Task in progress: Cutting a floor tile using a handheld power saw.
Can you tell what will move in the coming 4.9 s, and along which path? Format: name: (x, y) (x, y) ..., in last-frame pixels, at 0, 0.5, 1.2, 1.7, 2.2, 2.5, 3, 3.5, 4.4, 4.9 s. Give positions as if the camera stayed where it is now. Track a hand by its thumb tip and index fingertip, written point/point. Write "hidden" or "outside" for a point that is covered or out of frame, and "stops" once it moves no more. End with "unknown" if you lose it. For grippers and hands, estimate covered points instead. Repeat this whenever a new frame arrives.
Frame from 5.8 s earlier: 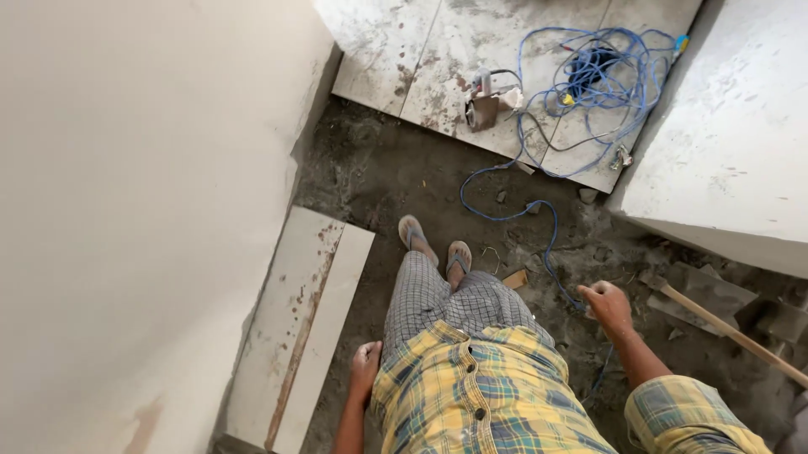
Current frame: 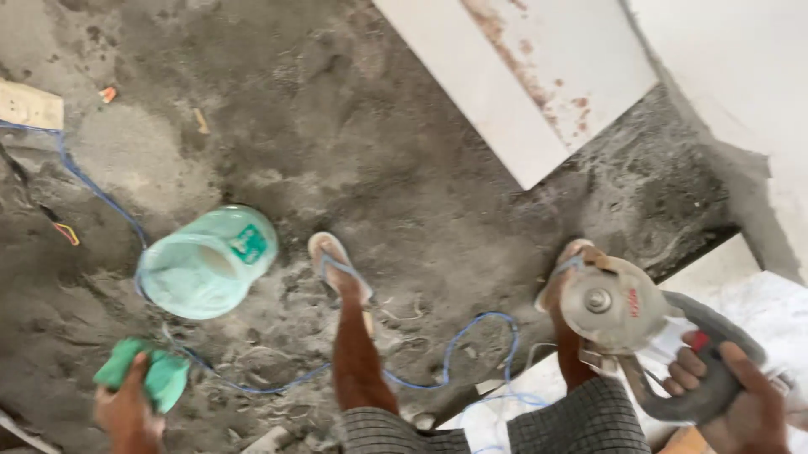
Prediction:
grey handheld power saw: (650, 330) (665, 275) (680, 215) (608, 188) (602, 184) stops
green sponge: (144, 372) (357, 388) (455, 224) (461, 176) (511, 207) (548, 222) (560, 217) (561, 219) (560, 212) (561, 211)
left hand: (144, 357)/(125, 356) (355, 370)/(332, 367) (455, 210)/(435, 209) (454, 177)/(449, 164) (520, 200)/(488, 201) (555, 217)/(529, 213) (576, 215)/(533, 215) (578, 216)/(538, 216) (586, 209)/(539, 208) (586, 209)/(539, 208)
right hand: (739, 352)/(695, 347) outside (704, 225)/(688, 208) (632, 217)/(632, 206) (618, 211)/(608, 199) (614, 208)/(610, 198) (615, 205)/(614, 195) (611, 202)/(610, 193) stops

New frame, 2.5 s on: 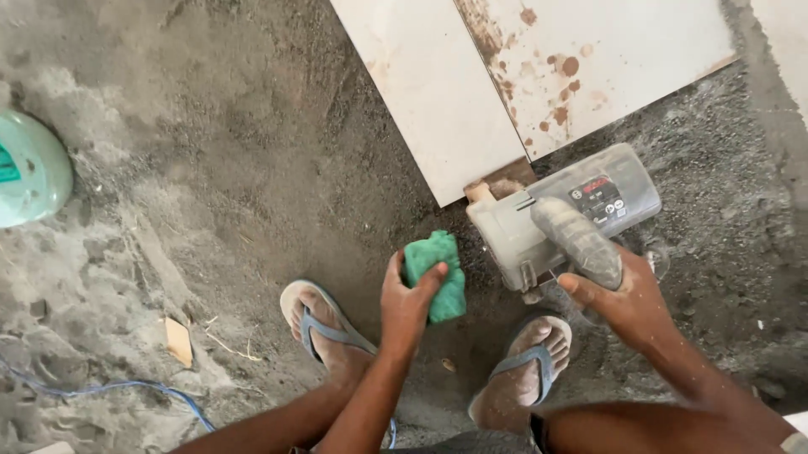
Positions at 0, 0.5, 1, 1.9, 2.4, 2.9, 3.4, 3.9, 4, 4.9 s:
green sponge: (436, 274) (463, 271) (460, 274) (462, 261) (464, 259) (469, 263) (472, 262) (472, 264) (471, 264) (469, 256)
left hand: (441, 266)/(415, 247) (487, 275)/(423, 254) (486, 278)/(429, 258) (505, 269)/(433, 244) (503, 268)/(435, 244) (503, 270)/(445, 246) (512, 269)/(448, 249) (509, 269)/(452, 248) (510, 270)/(454, 249) (506, 259)/(452, 241)
right hand: (563, 284)/(569, 264) (566, 278)/(576, 260) (556, 269)/(565, 253) (545, 272)/(556, 258) (547, 276)/(556, 251) (551, 279)/(559, 257) (550, 276)/(562, 260) (551, 273)/(563, 265) (551, 272)/(563, 262) (545, 270)/(560, 254)

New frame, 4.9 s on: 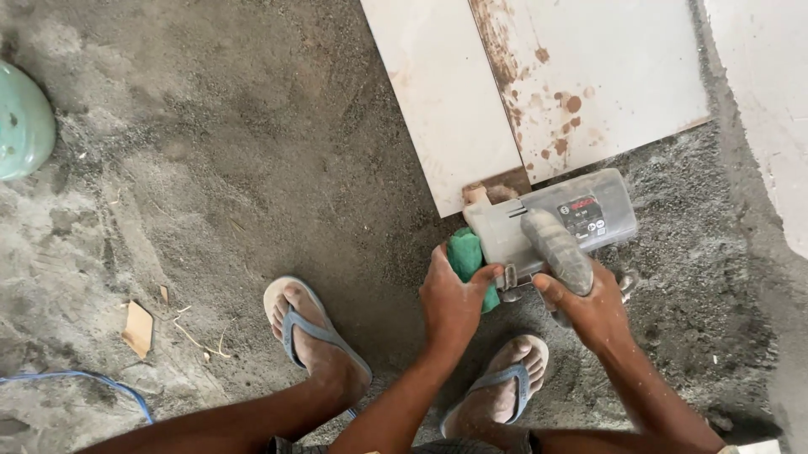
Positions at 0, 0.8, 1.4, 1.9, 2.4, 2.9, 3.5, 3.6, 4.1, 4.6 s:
grey handheld power saw: (545, 228) (541, 222) (542, 218) (540, 214) (538, 211) (538, 208) (535, 204) (536, 203) (534, 200) (533, 195)
green sponge: (468, 261) (464, 253) (464, 250) (462, 247) (460, 244) (459, 240) (457, 235) (457, 234) (456, 233) (454, 227)
left hand: (505, 266)/(452, 246) (502, 260)/(445, 239) (503, 257)/(449, 238) (500, 253)/(448, 232) (499, 249)/(447, 230) (496, 245)/(447, 224) (494, 241)/(444, 221) (493, 240)/(444, 220) (492, 238)/(441, 217) (490, 231)/(439, 211)
right hand: (539, 282)/(550, 270) (533, 275)/(545, 265) (532, 270)/(544, 257) (530, 267)/(542, 258) (527, 263)/(540, 253) (525, 260)/(540, 251) (523, 255)/(539, 246) (522, 255)/(540, 246) (522, 251)/(536, 241) (519, 243)/(533, 237)

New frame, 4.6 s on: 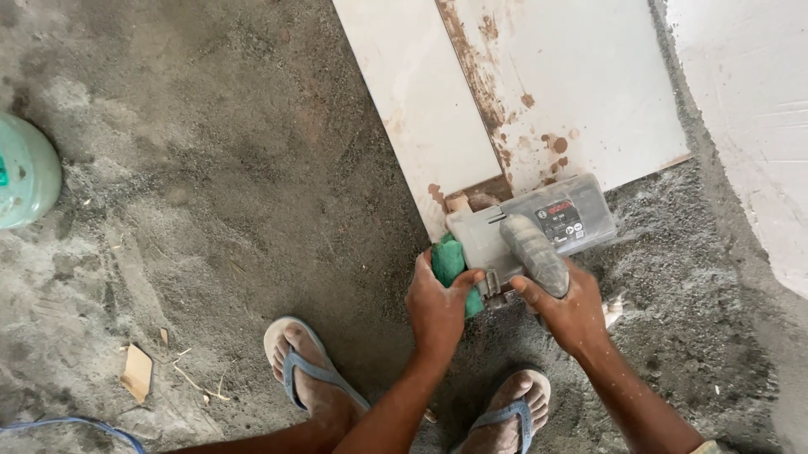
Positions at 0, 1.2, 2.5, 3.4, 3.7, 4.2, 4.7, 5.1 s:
grey handheld power saw: (526, 233) (521, 219) (517, 212) (512, 201) (510, 195) (506, 187) (504, 180) (502, 173)
green sponge: (451, 267) (444, 253) (439, 245) (436, 236) (434, 230) (430, 223) (427, 215) (426, 209)
left hand: (486, 272)/(436, 251) (483, 258)/(430, 239) (476, 249)/(424, 230) (473, 238)/(421, 222) (471, 233)/(420, 216) (466, 225)/(420, 210) (462, 217)/(418, 201) (460, 208)/(414, 196)
right hand: (515, 282)/(529, 273) (510, 264)/(525, 257) (512, 267)/(520, 250) (499, 250)/(517, 241) (496, 243)/(516, 234) (495, 230)/(511, 218) (493, 222)/(513, 207) (491, 212)/(513, 195)

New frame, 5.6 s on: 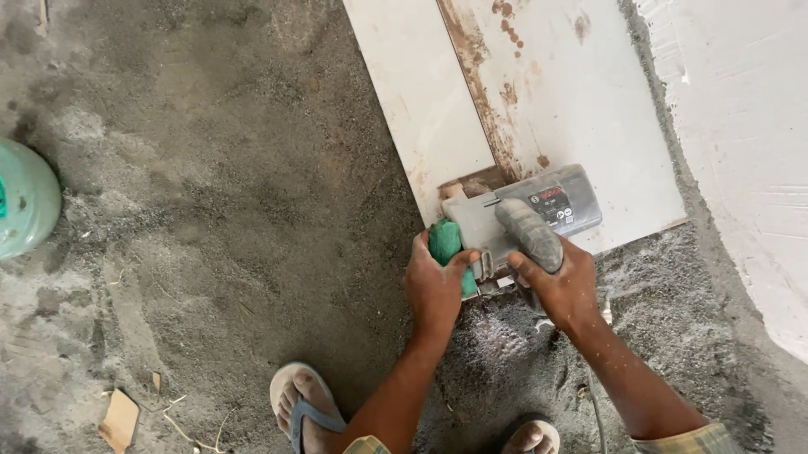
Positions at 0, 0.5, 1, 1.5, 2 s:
grey handheld power saw: (519, 218) (516, 208) (513, 201) (511, 194) (507, 186)
green sponge: (447, 248) (445, 239) (443, 232) (439, 224) (437, 216)
left hand: (483, 251)/(431, 234) (477, 241)/(429, 226) (479, 233)/(430, 219) (473, 226)/(425, 212) (472, 218)/(424, 203)
right hand: (513, 256)/(530, 238) (510, 245)/(526, 227) (509, 237)/(524, 225) (505, 229)/(521, 217) (500, 223)/(517, 214)

